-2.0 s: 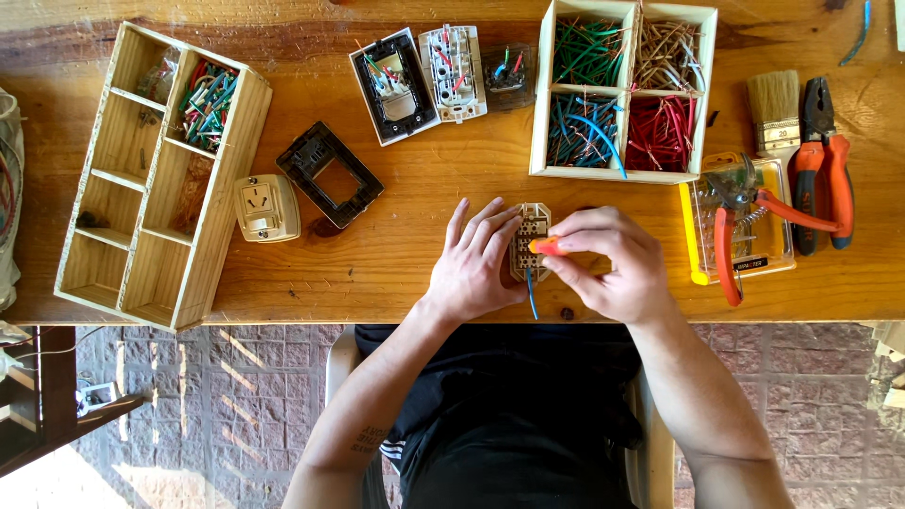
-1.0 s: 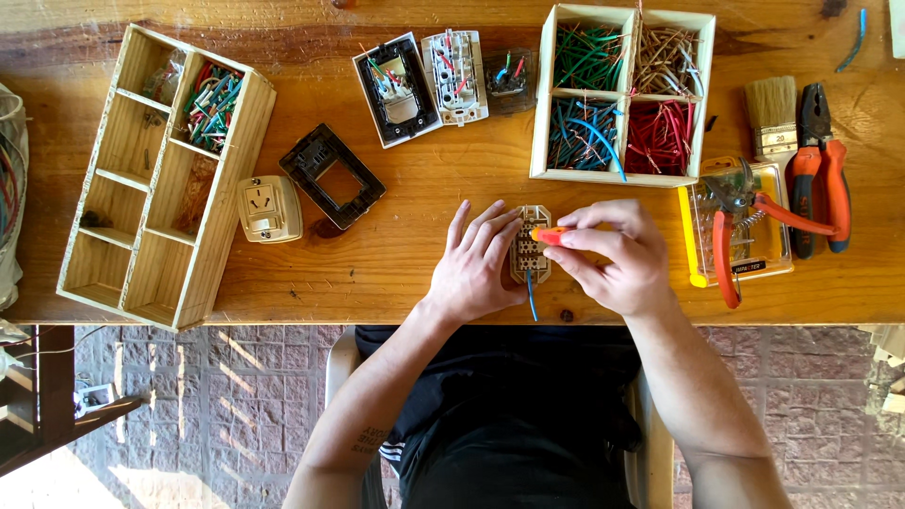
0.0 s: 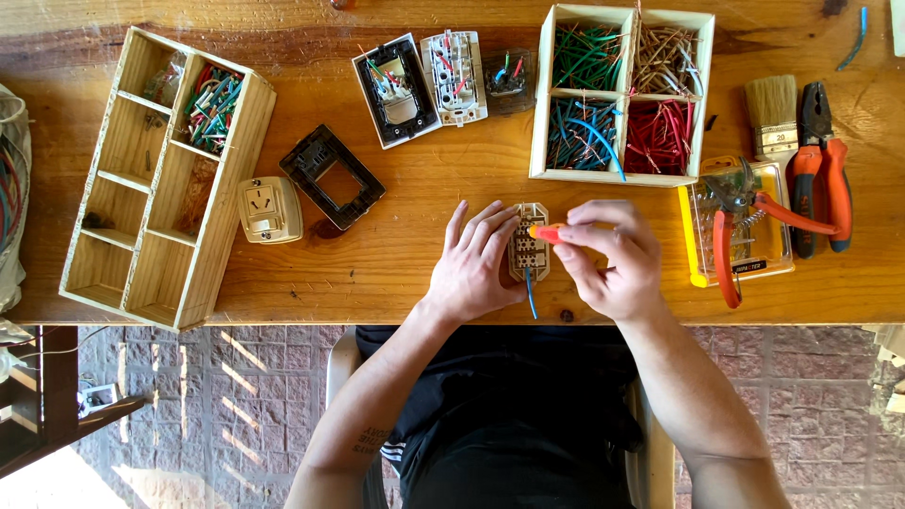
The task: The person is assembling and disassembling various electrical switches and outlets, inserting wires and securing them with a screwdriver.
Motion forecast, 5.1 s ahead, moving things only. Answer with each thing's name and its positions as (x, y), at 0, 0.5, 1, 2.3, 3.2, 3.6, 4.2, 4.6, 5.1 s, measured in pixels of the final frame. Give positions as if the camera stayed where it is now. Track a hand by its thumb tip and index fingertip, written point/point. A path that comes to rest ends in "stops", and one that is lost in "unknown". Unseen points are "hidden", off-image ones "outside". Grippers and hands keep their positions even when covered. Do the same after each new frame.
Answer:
red and orange screwdriver: (547, 233) (542, 228) (545, 233) (572, 229) stops
beige socket module: (529, 242) (528, 242) (528, 243) (522, 235) (519, 232) (502, 217) stops
blue wire piece: (530, 294) (530, 294) (530, 294) (529, 279) (533, 285) (530, 304) (602, 199) (578, 138) (624, 144)
left hand: (523, 285)/(518, 216) (522, 287)/(516, 217) (521, 288)/(517, 216) (521, 279)/(502, 212) (522, 277)/(496, 213) (521, 256)/(475, 202) (520, 256)/(475, 200) (519, 257)/(475, 200) (523, 251)/(476, 199)
right hand: (563, 243)/(563, 230) (558, 241)/(549, 230) (549, 248)/(553, 239) (533, 299)/(540, 294) (536, 308)/(553, 312) (532, 334)/(554, 341) (607, 233)/(617, 246) (591, 163)/(605, 163) (646, 168)/(644, 160)

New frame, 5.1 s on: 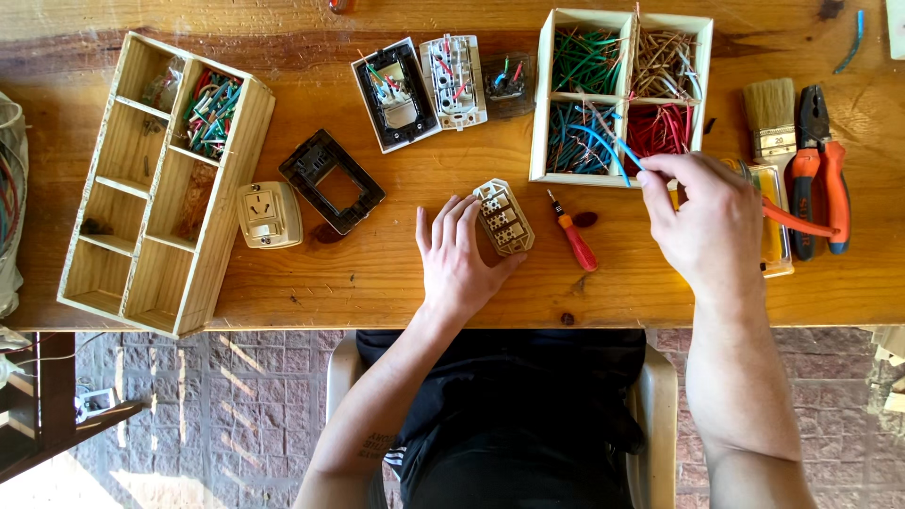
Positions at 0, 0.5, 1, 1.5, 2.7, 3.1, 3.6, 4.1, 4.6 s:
red and orange screwdriver: (571, 232) (571, 232) (571, 232) (571, 232) (568, 231) (573, 230) (583, 230) (620, 254) (603, 266)
beige socket module: (503, 218) (503, 218) (502, 218) (502, 219) (353, 125) (331, 112) (342, 126) stops
blue wire piece: (624, 147) (604, 148) (600, 158) (601, 163) (612, 178) stops
black and white outlet with wires: (396, 95) (396, 95) (396, 95) (396, 95) (396, 95) (396, 94) (440, 205) (531, 250) (534, 250)
short red wire piece: (393, 83) (393, 83) (393, 83) (393, 83) (393, 83) (438, 137) (492, 200) (544, 261) (547, 265)
short green wire piece: (375, 73) (375, 73) (375, 73) (375, 73) (375, 73) (424, 128) (483, 191) (537, 250) (539, 252)
left hand: (523, 254)/(475, 202) (523, 254)/(475, 202) (525, 252)/(476, 202) (519, 260)/(476, 203) (384, 128)/(364, 103) (397, 109)/(378, 87) (441, 214)/(429, 204) (532, 260)/(533, 236) (540, 261)/(538, 239)
right hand: (645, 171)/(644, 164) (628, 161)/(626, 158) (616, 165)/(616, 162) (608, 171)/(607, 160) (560, 258)/(560, 254) (562, 271)/(576, 245) (578, 271)/(598, 238) (633, 260)/(653, 249) (621, 275)/(637, 266)

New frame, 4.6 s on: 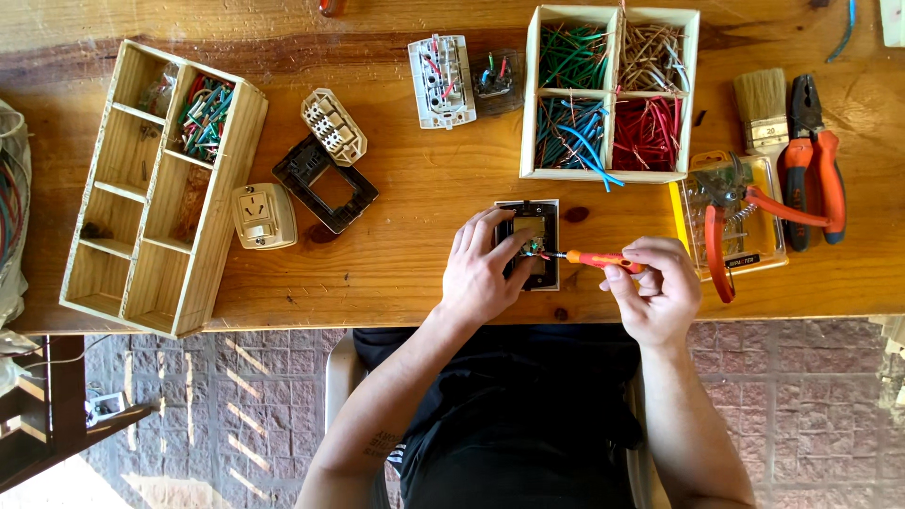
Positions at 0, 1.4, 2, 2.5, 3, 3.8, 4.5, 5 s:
red and orange screwdriver: (595, 259) (575, 266) (577, 271) (569, 267) (570, 269) stops
left hand: (532, 255)/(529, 233) (534, 256)/(531, 234) (535, 254)/(535, 228) (532, 283)/(531, 229) (534, 287)/(529, 229) (530, 291)/(530, 236) stops
right hand: (612, 267)/(628, 258) (579, 271)/(584, 264) (570, 277)/(584, 268) (577, 275)/(579, 269) (572, 280)/(574, 270) (570, 283)/(579, 263) (568, 278)/(572, 263) (567, 281)/(569, 272)

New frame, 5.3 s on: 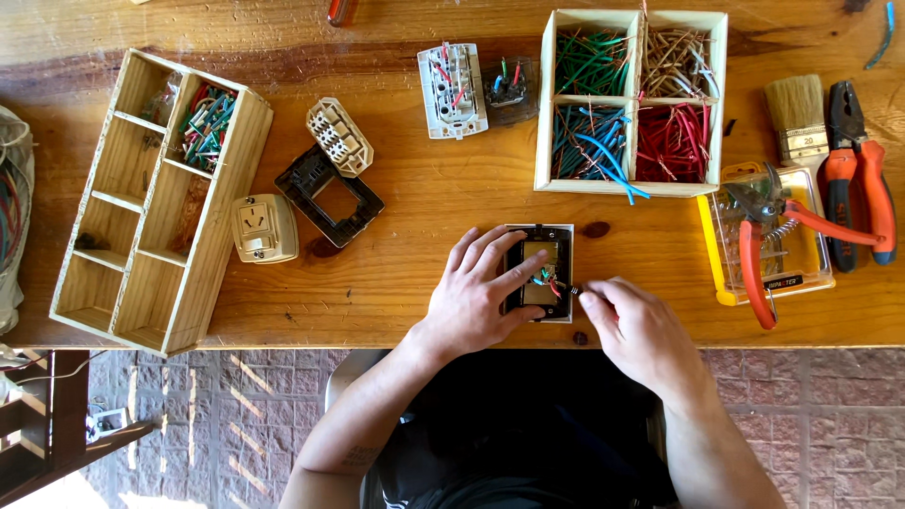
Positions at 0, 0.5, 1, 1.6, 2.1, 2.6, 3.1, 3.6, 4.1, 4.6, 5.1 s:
red and orange screwdriver: (580, 293) (578, 290) (617, 263) (618, 260) (620, 258) (620, 258) (626, 251) (602, 259) (596, 254) (594, 255) (603, 260)
short red wire piece: (554, 288) (554, 288) (554, 288) (554, 281) (599, 259) hidden hidden hidden hidden hidden hidden
left hand: (544, 313)/(548, 254) (544, 311)/(547, 253) (541, 312)/(536, 239) (543, 313)/(523, 230) (541, 313)/(527, 227) (549, 300)/(525, 225) (548, 305)/(536, 226) (549, 299)/(546, 241) (552, 297)/(548, 240) (552, 298)/(548, 241) (550, 306)/(551, 250)
right hand: (582, 297)/(582, 288) (579, 299)/(579, 290) (600, 266)/(612, 249) (562, 274)/(556, 254) (580, 262)/(585, 261) (673, 205)/(677, 192) (632, 267)/(637, 250) (611, 266)/(602, 253) (600, 264)/(599, 250) (601, 266)/(596, 246) (585, 271)/(598, 267)

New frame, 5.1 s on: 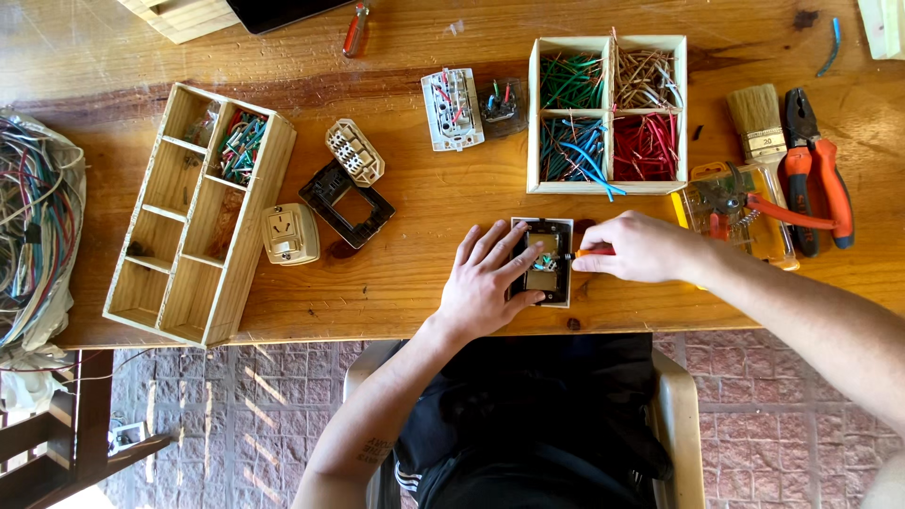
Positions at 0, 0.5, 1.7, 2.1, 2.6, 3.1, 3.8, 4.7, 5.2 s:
red and orange screwdriver: (590, 253) (585, 267) (582, 264) (581, 260) (593, 231) (601, 240) (615, 253) (626, 277) (615, 305)
black and white outlet with wires: (540, 262) (541, 268) (542, 267) (542, 266) (543, 264) (544, 261) (543, 260) (552, 264) (568, 264)
short green wire piece: (546, 260) (546, 260) (546, 260) (546, 260) (546, 260) (548, 260) (594, 91) hidden hidden
right hand: (575, 264)/(588, 261) (577, 278)/(601, 288) (580, 277)/(585, 266) (580, 267)/(578, 251) (598, 249)/(598, 232) (548, 261)/(545, 259) (592, 104)/(607, 99) (629, 292)/(632, 276) (619, 322)/(616, 309)

